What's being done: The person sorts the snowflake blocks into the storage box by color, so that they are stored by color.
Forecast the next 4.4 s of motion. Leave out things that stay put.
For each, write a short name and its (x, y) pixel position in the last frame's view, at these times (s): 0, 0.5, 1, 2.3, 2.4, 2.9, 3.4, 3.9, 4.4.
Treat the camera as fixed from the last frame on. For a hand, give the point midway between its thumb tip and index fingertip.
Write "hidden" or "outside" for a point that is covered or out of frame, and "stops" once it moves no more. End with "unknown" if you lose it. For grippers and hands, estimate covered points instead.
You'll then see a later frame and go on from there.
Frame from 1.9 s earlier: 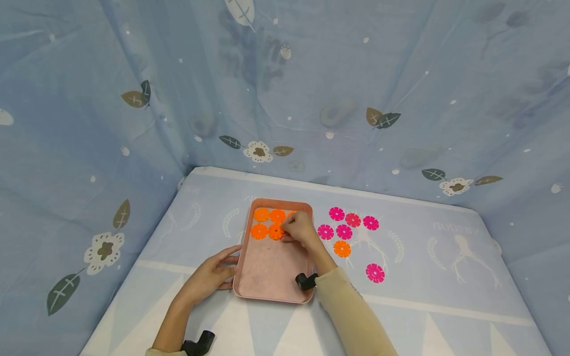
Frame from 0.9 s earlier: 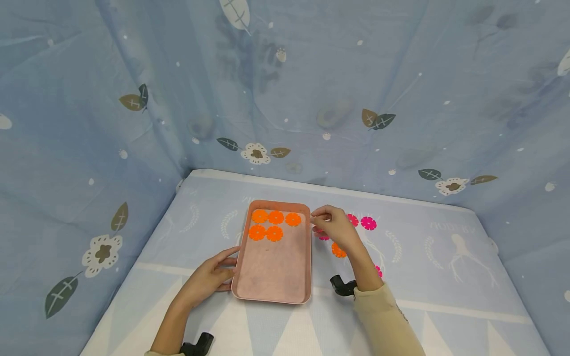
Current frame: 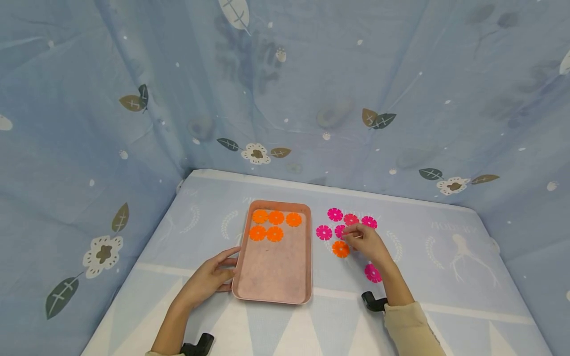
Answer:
orange snowflake block: (340, 249) (340, 249) (340, 250) (327, 230) (323, 225) (300, 217) (293, 227) (293, 234) (292, 236)
right hand: (341, 236) (341, 246) (342, 248) (331, 225) (326, 221) (303, 212) (293, 221) (295, 224) (304, 217)

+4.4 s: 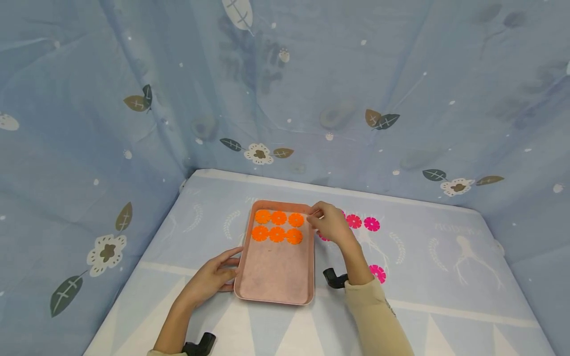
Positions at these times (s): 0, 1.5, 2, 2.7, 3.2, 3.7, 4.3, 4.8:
magenta snowflake block: (377, 274) (377, 274) (377, 274) (376, 273) (377, 274) (372, 268) (347, 250) (314, 229)
right hand: (306, 217) (377, 260) (375, 272) (375, 273) (378, 270) (374, 263) (349, 245) (316, 223)

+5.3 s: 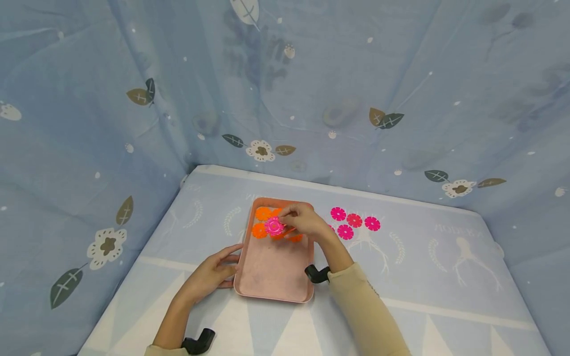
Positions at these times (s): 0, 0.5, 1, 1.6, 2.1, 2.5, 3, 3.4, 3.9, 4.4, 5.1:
magenta snowflake block: (275, 225) (257, 244) (257, 250) stops
right hand: (276, 220) (259, 238) (257, 243) (274, 229) (304, 223) (317, 223) (328, 224) (328, 229) (326, 231) (331, 229) (331, 224)

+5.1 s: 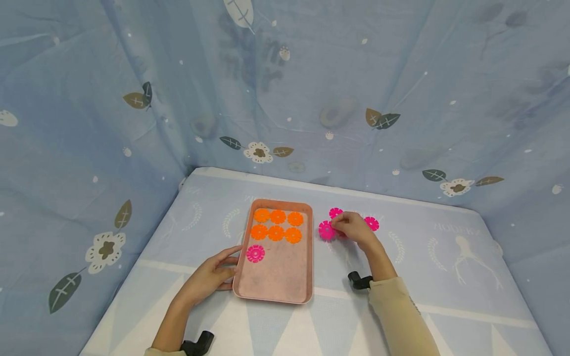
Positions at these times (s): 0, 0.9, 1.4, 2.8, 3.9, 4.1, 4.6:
magenta snowflake block: (327, 230) (291, 220) (274, 235) (275, 253) stops
right hand: (330, 225) (292, 215) (275, 229) (288, 229) (357, 221) (368, 218) (372, 220)

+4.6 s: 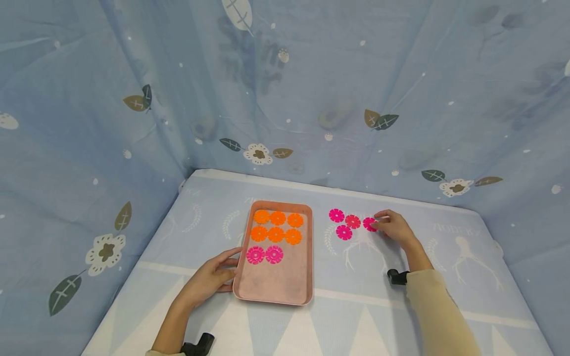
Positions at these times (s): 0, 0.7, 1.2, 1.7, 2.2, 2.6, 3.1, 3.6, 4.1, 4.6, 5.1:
magenta snowflake block: (371, 224) (371, 224) (372, 224) (370, 225) (353, 219) (325, 215) (292, 221) (282, 241) (290, 254) stops
right hand: (372, 221) (374, 222) (376, 221) (374, 219) (354, 213) (328, 210) (294, 215) (282, 235) (286, 246) (289, 236) (303, 221)

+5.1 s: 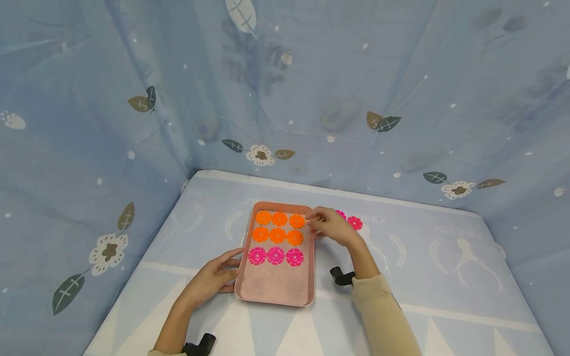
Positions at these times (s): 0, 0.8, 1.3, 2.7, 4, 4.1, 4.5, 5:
coral pink snowflake block: (354, 223) (354, 223) (354, 223) (358, 222) (296, 220) (289, 222) (263, 236) (255, 271)
right hand: (305, 222) (351, 210) (357, 220) (363, 221) (298, 216) (291, 217) (266, 232) (255, 261)

